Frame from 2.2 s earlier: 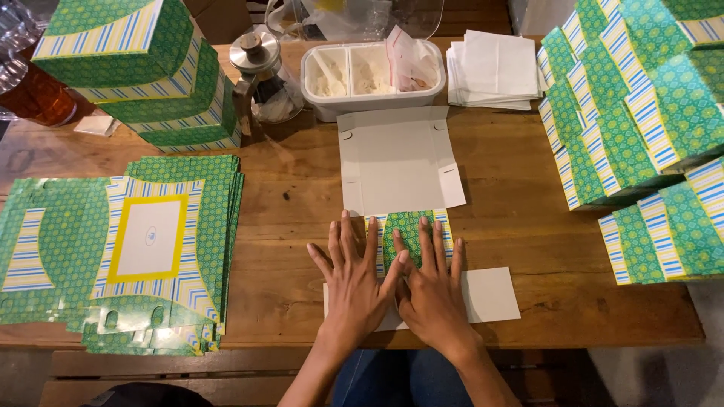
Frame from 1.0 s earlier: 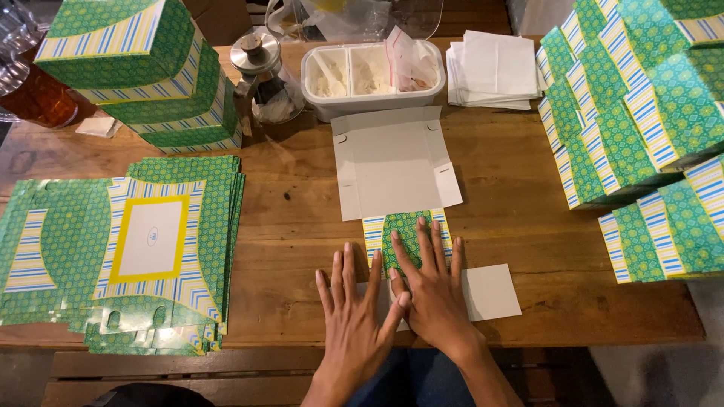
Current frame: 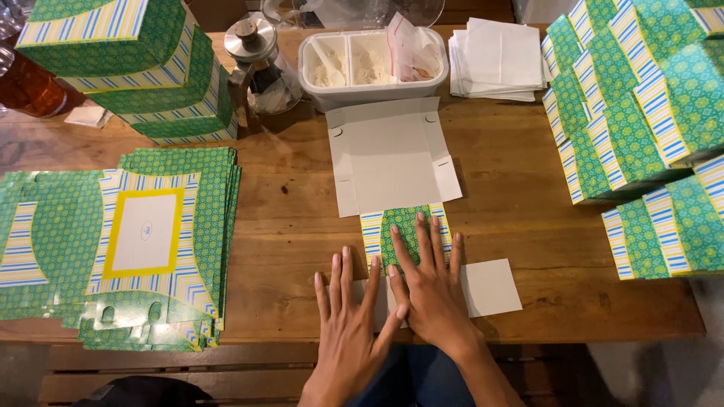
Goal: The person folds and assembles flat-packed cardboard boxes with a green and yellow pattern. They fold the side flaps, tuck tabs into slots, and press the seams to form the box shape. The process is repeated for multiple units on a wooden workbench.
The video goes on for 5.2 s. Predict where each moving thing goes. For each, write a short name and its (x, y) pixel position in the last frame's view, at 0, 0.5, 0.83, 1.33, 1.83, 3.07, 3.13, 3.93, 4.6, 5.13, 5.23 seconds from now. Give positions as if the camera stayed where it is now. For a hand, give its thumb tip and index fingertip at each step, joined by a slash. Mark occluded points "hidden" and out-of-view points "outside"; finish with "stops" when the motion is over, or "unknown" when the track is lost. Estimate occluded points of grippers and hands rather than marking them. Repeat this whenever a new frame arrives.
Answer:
green and yellow patterned cardboard box blank: (403, 210) (403, 211) (405, 213) (407, 247) (416, 229) (404, 246) (404, 244) (407, 242) (400, 245) stops
left hand: (403, 310)/(379, 258) (393, 274)/(374, 225) (388, 258)/(380, 209) (361, 287)/(361, 268) (338, 219)/(293, 157) (419, 212)/(402, 162) (431, 217)/(417, 163) (425, 222)/(426, 155) (422, 228)/(420, 162) stops
right hand: (390, 271)/(391, 227) (393, 271)/(390, 228) (409, 264)/(399, 232) (464, 278)/(418, 268) (511, 230)/(494, 223) (469, 193)/(485, 202) (465, 179)/(486, 194) (427, 204)/(425, 175) (418, 241)/(423, 200) (410, 205)/(418, 174) (411, 199)/(417, 171)

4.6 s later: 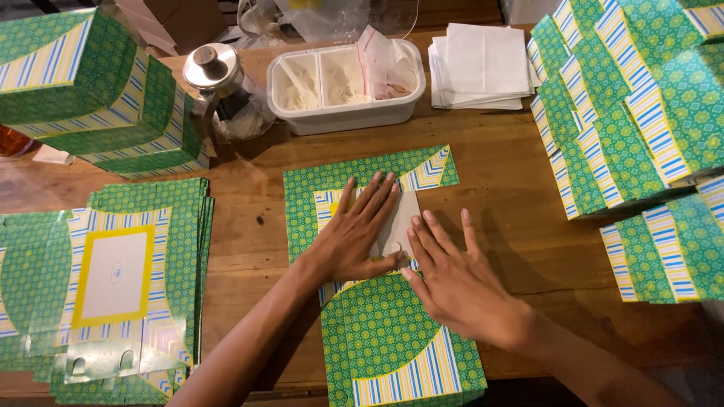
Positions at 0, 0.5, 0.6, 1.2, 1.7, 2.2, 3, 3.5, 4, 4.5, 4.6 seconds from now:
right hand: (402, 275)/(406, 228) (391, 237)/(400, 199) (391, 231)/(399, 195) (388, 272)/(401, 229) (393, 307)/(406, 250) (392, 314)/(405, 252) (392, 266)/(404, 219) (392, 229)/(399, 188) (397, 268)/(418, 224) (388, 306)/(413, 243) (389, 298)/(414, 236)

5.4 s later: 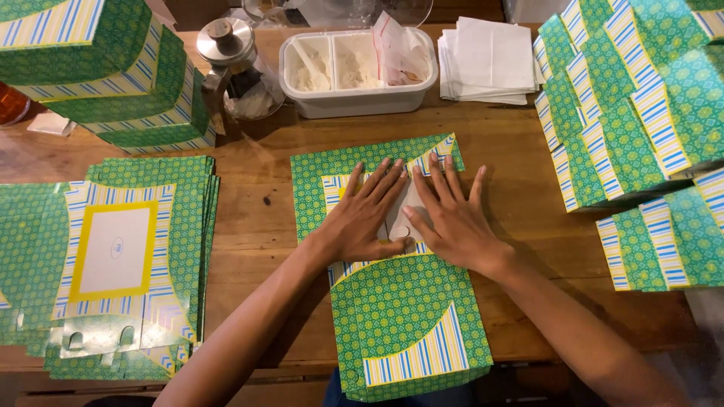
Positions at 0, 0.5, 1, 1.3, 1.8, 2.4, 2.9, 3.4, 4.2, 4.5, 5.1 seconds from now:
green and yellow patterned cardboard box blank: (393, 262) (391, 259) (396, 265) (399, 273) (397, 274) (405, 264) (412, 251) stops
left hand: (412, 244)/(407, 176) (385, 215)/(384, 146) (364, 220)/(343, 154) (365, 229)/(341, 164) (366, 234)/(345, 166) (350, 172)/(328, 124) (341, 177)/(333, 168) (373, 190)/(376, 180) (373, 233)/(371, 199) (369, 240)/(367, 202) (372, 217)/(366, 192)
right hand: (403, 209)/(414, 169) (411, 222)/(424, 227) (405, 229)/(419, 232) (399, 219)/(394, 198) (380, 195)/(373, 167) (406, 168)/(410, 143) (423, 156)/(427, 126) (416, 164)/(413, 157) (400, 178)/(396, 146) stops

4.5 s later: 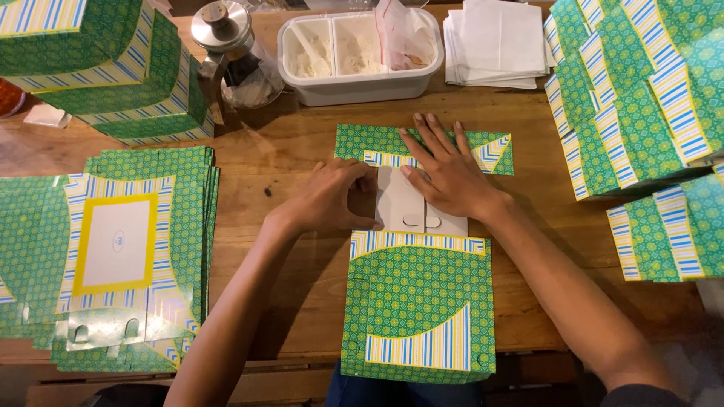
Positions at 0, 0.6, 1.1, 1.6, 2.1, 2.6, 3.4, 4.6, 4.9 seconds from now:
left hand: (373, 232)/(370, 193) (376, 208)/(369, 183) (377, 184)/(367, 169) (376, 206)/(372, 187) (415, 286)/(384, 228) (409, 256)/(388, 216) (410, 206)/(384, 174) (406, 251)/(384, 212) (414, 223)/(383, 185)

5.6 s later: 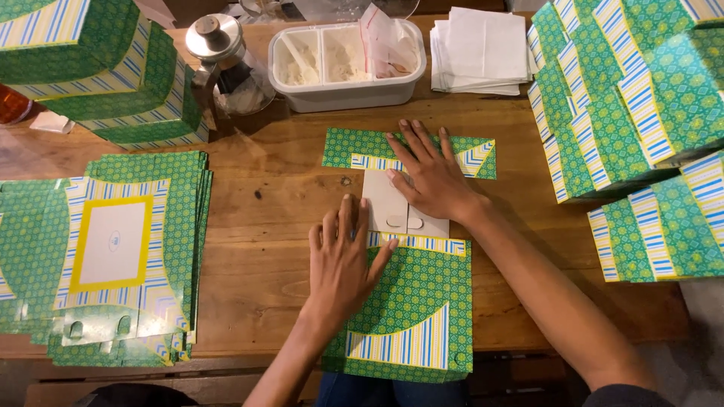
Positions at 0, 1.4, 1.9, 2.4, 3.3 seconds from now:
green and yellow patterned cardboard box blank: (403, 245) (400, 243) (386, 251) (362, 234) (365, 226)
left hand: (398, 242)/(365, 204) (396, 200)/(373, 164) (396, 254)/(366, 173) (331, 182)/(333, 194) (388, 302)/(419, 265)
right hand: (390, 172)/(386, 137) (401, 156)/(396, 152) (416, 144)/(431, 185) (448, 194)/(457, 193) (456, 162)/(465, 180)

